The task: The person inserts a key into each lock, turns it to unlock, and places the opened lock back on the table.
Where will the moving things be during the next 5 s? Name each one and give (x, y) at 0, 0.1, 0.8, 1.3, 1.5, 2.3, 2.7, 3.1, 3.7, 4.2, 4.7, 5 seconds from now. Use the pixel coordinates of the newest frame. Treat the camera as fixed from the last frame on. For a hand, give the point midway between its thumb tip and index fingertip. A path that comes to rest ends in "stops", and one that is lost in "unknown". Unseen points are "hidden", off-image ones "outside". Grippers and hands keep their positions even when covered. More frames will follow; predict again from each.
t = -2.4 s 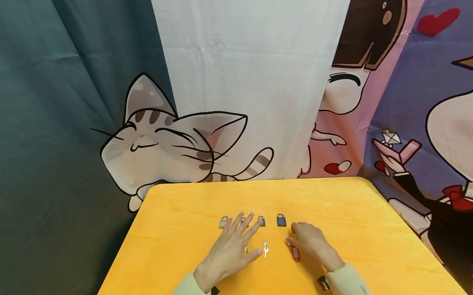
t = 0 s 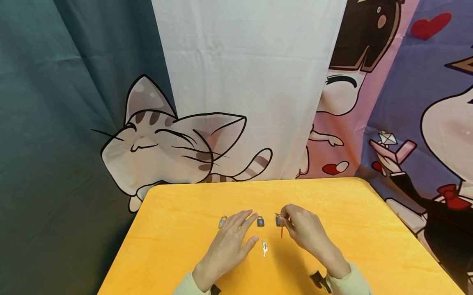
key with red tag: (282, 226) (279, 224) (270, 232) (262, 237) (259, 235) (258, 236) (264, 235) (281, 228) (296, 227) (297, 227) (299, 226) (301, 228)
left hand: (258, 228) (258, 227) (256, 226) (255, 229) (253, 232) (252, 230) (255, 228) (259, 221) (272, 214) (278, 217) (281, 209) (281, 212)
right hand: (282, 222) (280, 222) (268, 228) (260, 234) (257, 236) (255, 236) (260, 234) (277, 227) (292, 226) (294, 226) (296, 224) (298, 227)

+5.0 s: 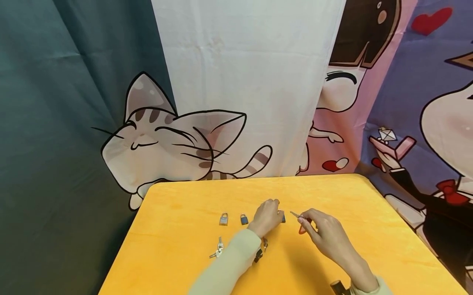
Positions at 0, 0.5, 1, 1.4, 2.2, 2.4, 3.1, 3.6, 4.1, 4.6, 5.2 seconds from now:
key with red tag: (302, 225) (303, 226) (304, 227) (304, 225) (305, 218) (304, 217) (291, 214) (278, 217) (268, 220) (264, 221) (264, 223)
large blue padlock: (282, 218) (282, 215) (285, 214) (287, 211) (284, 193) (282, 192) (266, 193) (254, 195) (250, 196) (250, 196) (256, 201)
left hand: (281, 209) (282, 220) (284, 221) (288, 214) (285, 193) (281, 192) (266, 193) (252, 195) (247, 196) (246, 197) (250, 202)
right hand: (299, 223) (300, 225) (302, 224) (302, 223) (302, 216) (302, 214) (288, 211) (273, 212) (261, 213) (258, 214) (257, 215)

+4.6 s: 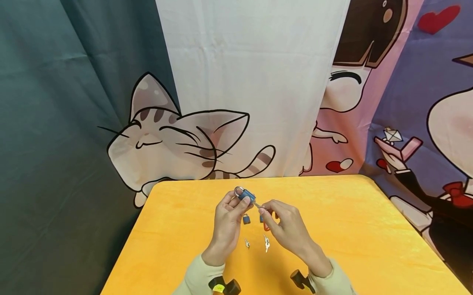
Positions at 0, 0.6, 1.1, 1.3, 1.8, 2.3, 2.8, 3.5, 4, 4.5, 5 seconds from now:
key with red tag: (265, 220) (265, 222) (266, 224) (266, 223) (265, 225) (264, 226) (261, 227) (258, 226) (255, 228) (250, 230) hidden
large blue padlock: (246, 195) (250, 199) (251, 201) (251, 201) (251, 203) (252, 204) (251, 205) (249, 208) (253, 213) stops
left hand: (247, 197) (251, 202) (252, 203) (252, 203) (253, 205) (254, 207) (253, 208) (253, 211) (257, 215) (260, 219) (258, 220)

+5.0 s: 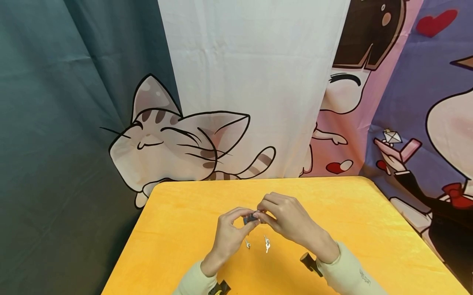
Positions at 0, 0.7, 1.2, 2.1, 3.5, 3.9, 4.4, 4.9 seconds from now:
large blue padlock: (253, 216) (253, 216) (254, 216) (256, 215) (288, 218) (290, 220) stops
left hand: (259, 219) (255, 219) (253, 217) (254, 215) (289, 219) (293, 221) (291, 221) (287, 217)
right hand: (256, 217) (262, 215) (263, 218) (272, 211) (303, 221) (300, 224) stops

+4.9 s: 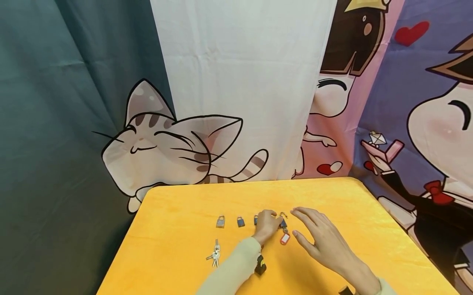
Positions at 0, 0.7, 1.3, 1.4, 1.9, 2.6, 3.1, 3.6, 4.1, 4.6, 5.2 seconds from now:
large blue padlock: (282, 222) (277, 211) stops
small bunch of silver keys: (260, 244) (260, 244) (260, 244) (260, 244) (260, 244) (260, 244) (260, 245) (260, 243) (257, 238) (260, 227) (259, 216)
left hand: (280, 218) (278, 211) (253, 202) (250, 202) (246, 209) (241, 215) (239, 219) stops
right hand: (292, 224) (284, 217) (277, 211) (277, 209) (267, 212) (263, 232) (262, 245) (261, 244) (259, 243) (260, 233) (260, 223)

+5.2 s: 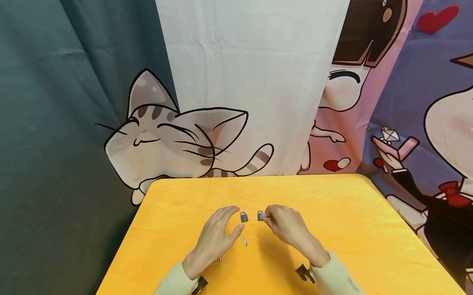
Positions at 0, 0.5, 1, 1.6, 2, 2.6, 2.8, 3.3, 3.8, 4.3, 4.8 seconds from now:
small bunch of silver keys: (264, 216) (260, 215) (254, 221) (252, 226) (252, 230) (251, 228) (253, 231) (261, 232) (274, 221) (283, 225) (286, 229)
left hand: (242, 218) (246, 218) (250, 221) (250, 225) (250, 225) (250, 227) (250, 227) (253, 220) (259, 207) (258, 202) (263, 206)
right hand: (264, 221) (260, 223) (256, 227) (251, 231) (250, 228) (246, 232) (248, 233) (255, 231) (272, 224) (283, 228) (284, 232)

